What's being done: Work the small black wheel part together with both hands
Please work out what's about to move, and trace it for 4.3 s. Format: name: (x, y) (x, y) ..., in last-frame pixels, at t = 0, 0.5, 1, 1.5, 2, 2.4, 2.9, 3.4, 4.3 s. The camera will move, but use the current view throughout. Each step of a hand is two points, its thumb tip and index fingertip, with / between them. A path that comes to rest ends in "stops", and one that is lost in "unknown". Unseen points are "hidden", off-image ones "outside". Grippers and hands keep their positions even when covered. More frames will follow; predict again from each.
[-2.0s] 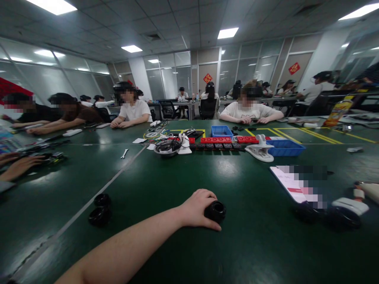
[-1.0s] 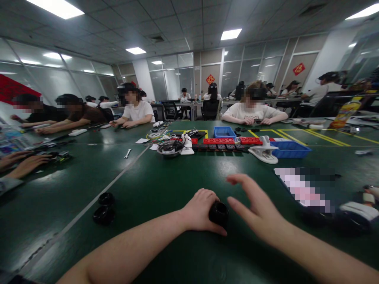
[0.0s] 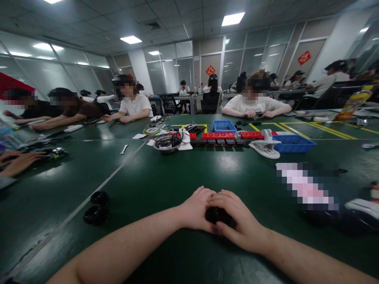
black wheel upper ring: (217, 214) (220, 201) (211, 201) (220, 201) (221, 202) (218, 206) (220, 215) (221, 207) (214, 212)
black wheel base ring: (211, 216) (213, 207) (207, 205) (212, 206) (213, 207) (211, 208) (212, 214) (215, 212) (209, 213)
left hand: (221, 234)/(225, 203) (223, 217)/(217, 201) (216, 216)/(219, 202) (222, 223)/(220, 192) (223, 219)/(217, 200) (220, 220)/(221, 202) (221, 229)/(225, 201) (224, 223)/(220, 202) (219, 229)/(223, 213)
right hand: (218, 223)/(209, 208) (214, 202)/(218, 196) (225, 216)/(211, 217) (219, 210)/(215, 194) (214, 205)/(218, 199) (224, 211)/(212, 203) (226, 224)/(213, 214) (215, 210)/(216, 203) (228, 219)/(216, 226)

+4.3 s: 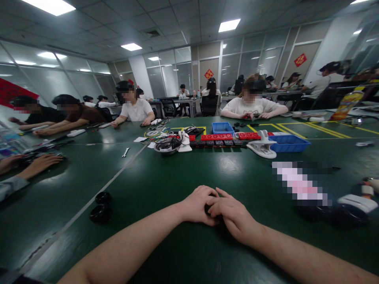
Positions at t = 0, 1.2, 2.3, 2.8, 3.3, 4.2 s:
black wheel upper ring: (212, 208) (219, 205) (220, 206) (218, 203) (214, 197) (218, 179)
black wheel base ring: (207, 209) (211, 208) (212, 209) (210, 205) (208, 201) (214, 183)
left hand: (217, 225)/(221, 209) (220, 221)/(219, 203) (221, 222)/(215, 206) (219, 217)/(218, 200) (217, 212)/(219, 200) (219, 188)/(214, 181)
right hand: (224, 213)/(213, 220) (217, 207)/(212, 200) (215, 210)/(215, 203) (215, 207)/(212, 198) (226, 212)/(216, 215) (213, 179)/(216, 178)

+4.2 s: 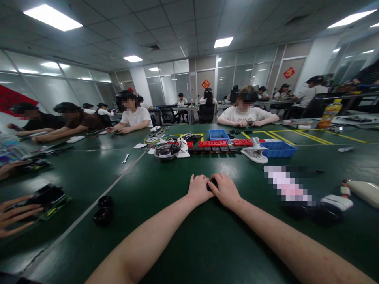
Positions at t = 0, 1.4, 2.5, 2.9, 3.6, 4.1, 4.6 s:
black wheel upper ring: (213, 182) (216, 188) (210, 192) (214, 191) (215, 187) (209, 192) (215, 191)
black wheel base ring: (210, 186) (210, 193) (205, 193) (208, 194) (211, 192) (205, 193) (208, 194)
left hand: (214, 191)/(210, 185) (219, 202)/(213, 187) (212, 201)/(214, 192) (214, 204)/(215, 188) (217, 199)/(211, 191) (212, 201)/(213, 193) unknown
right hand: (209, 182)/(211, 181) (211, 187)/(213, 183) (212, 192)/(206, 191) (212, 193)/(207, 186) (210, 187)/(213, 184) (214, 194)/(208, 195) (212, 194)/(207, 186)

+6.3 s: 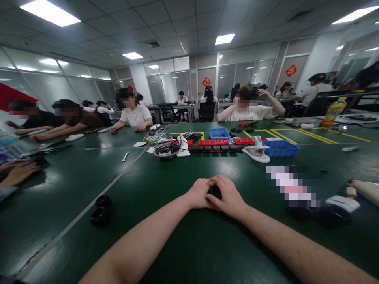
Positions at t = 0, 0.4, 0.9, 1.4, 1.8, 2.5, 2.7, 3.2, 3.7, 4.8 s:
left hand: (219, 209)/(218, 186) (219, 201)/(215, 190) (217, 199)/(214, 189) (215, 203)/(214, 197) (222, 206)/(217, 189) (220, 203)/(215, 191) (219, 202)/(214, 191) (214, 201)/(215, 190) (217, 208)/(216, 183) (219, 202)/(213, 189)
right hand: (210, 195)/(209, 183) (213, 188)/(215, 184) (213, 189)/(212, 185) (218, 196)/(210, 199) (212, 191)/(212, 184) (213, 188)/(215, 186) (213, 188)/(216, 185) (214, 191)/(210, 188) (214, 193)/(208, 181) (211, 188)/(215, 184)

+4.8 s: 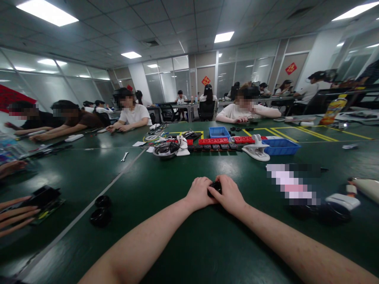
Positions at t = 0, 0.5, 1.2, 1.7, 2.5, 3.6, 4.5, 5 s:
black wheel upper ring: (216, 186) (210, 190) (216, 187) (217, 186) (209, 191) (218, 186) (222, 176) (220, 182)
black wheel base ring: (211, 192) (206, 191) (212, 193) (211, 192) (205, 192) (211, 192) (206, 182) (206, 182)
left hand: (219, 200)/(213, 188) (215, 202)/(214, 193) (220, 202)/(216, 187) (219, 200)/(213, 189) (213, 203)/(213, 195) (219, 202)/(213, 190) (213, 187)/(204, 180) (213, 193)/(200, 172)
right hand: (211, 187)/(215, 183) (217, 196)/(211, 201) (211, 187)/(213, 183) unknown

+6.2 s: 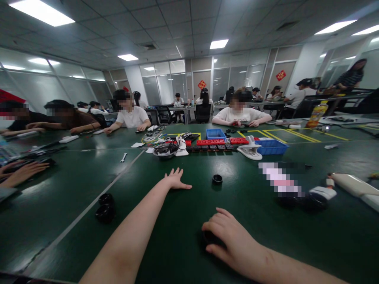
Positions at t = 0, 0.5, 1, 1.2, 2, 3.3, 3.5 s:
black wheel upper ring: (217, 180) (217, 180) (217, 180) (217, 180) (215, 181) (363, 214) (332, 208)
black wheel base ring: (212, 236) (281, 240) (306, 217) (304, 215) (301, 219) stops
right hand: (208, 248)/(201, 233) (277, 246)/(273, 228) (297, 221)/(297, 208) (293, 214)/(298, 202) (212, 184)/(214, 172) (333, 212)/(347, 202) (317, 207)/(335, 198)

